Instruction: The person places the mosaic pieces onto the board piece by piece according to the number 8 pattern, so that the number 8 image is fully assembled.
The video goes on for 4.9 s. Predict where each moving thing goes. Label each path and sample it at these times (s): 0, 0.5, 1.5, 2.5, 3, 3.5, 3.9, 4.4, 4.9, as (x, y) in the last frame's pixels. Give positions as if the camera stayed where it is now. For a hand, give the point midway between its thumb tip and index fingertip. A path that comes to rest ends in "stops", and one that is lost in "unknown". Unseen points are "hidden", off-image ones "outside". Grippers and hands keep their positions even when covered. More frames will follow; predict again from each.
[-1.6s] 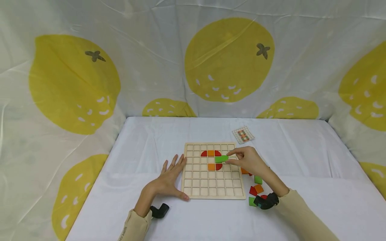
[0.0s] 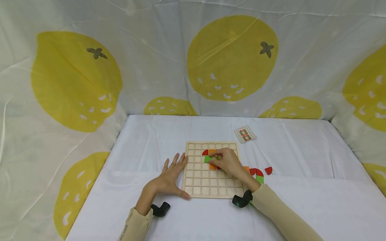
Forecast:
red quarter-circle tile: (253, 171) (253, 171) (253, 171) (253, 171) (253, 167) (253, 166) (253, 165) (253, 165) (249, 163)
right hand: (203, 160) (200, 159) (235, 161) (248, 172) (250, 169) (250, 168) (249, 168) (249, 168) (246, 165)

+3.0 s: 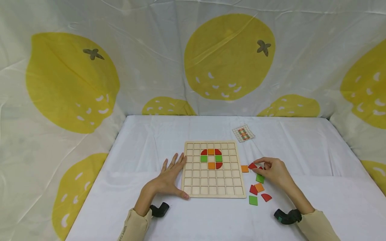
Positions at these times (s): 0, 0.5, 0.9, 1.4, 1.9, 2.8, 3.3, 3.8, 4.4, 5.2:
red quarter-circle tile: (252, 166) (252, 165) (251, 164) (251, 164) (247, 162) (236, 161) (208, 167) (206, 166) stops
right hand: (248, 168) (249, 167) (248, 167) (248, 167) (245, 165) (232, 162) (203, 168) stops

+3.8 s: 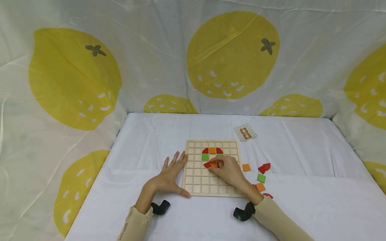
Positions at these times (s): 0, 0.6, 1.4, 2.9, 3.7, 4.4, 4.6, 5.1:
right hand: (202, 167) (202, 166) (202, 168) (254, 170) (261, 169) (263, 166) stops

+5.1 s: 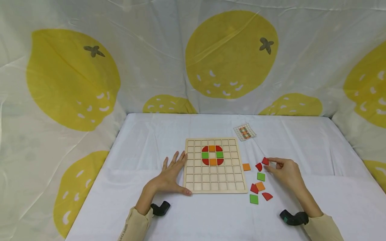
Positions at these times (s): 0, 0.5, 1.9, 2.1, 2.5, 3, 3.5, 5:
red quarter-circle tile: (265, 161) (264, 160) (236, 167) (228, 169) (223, 169) stops
right hand: (262, 164) (260, 162) (229, 169) (221, 172) (218, 171) (215, 171) (221, 169) (256, 174)

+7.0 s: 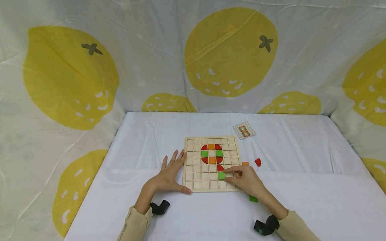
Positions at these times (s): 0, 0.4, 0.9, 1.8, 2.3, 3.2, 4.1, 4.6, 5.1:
red quarter-circle tile: (266, 195) (266, 195) (266, 195) (266, 195) (264, 192) (264, 177) (259, 174) (259, 171) (257, 172)
orange square tile: (260, 185) (260, 185) (260, 185) (260, 185) (260, 185) (255, 173) (253, 172) (252, 171) (250, 169)
right hand: (218, 178) (219, 178) (245, 178) (254, 186) (258, 187) (259, 179) (256, 178) (256, 175) (254, 173)

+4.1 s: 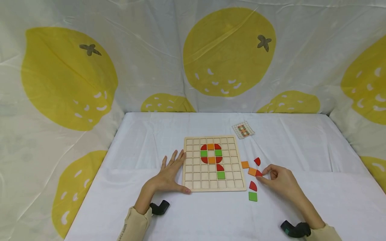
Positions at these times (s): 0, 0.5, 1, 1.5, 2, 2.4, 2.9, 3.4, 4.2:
red quarter-circle tile: (259, 173) (258, 171) (256, 171) (260, 172) (260, 172) (251, 174) (226, 183) (224, 184) (221, 184)
right hand: (256, 178) (256, 174) (253, 172) (252, 174) (253, 174) (244, 177) (220, 186) (218, 186) (216, 186)

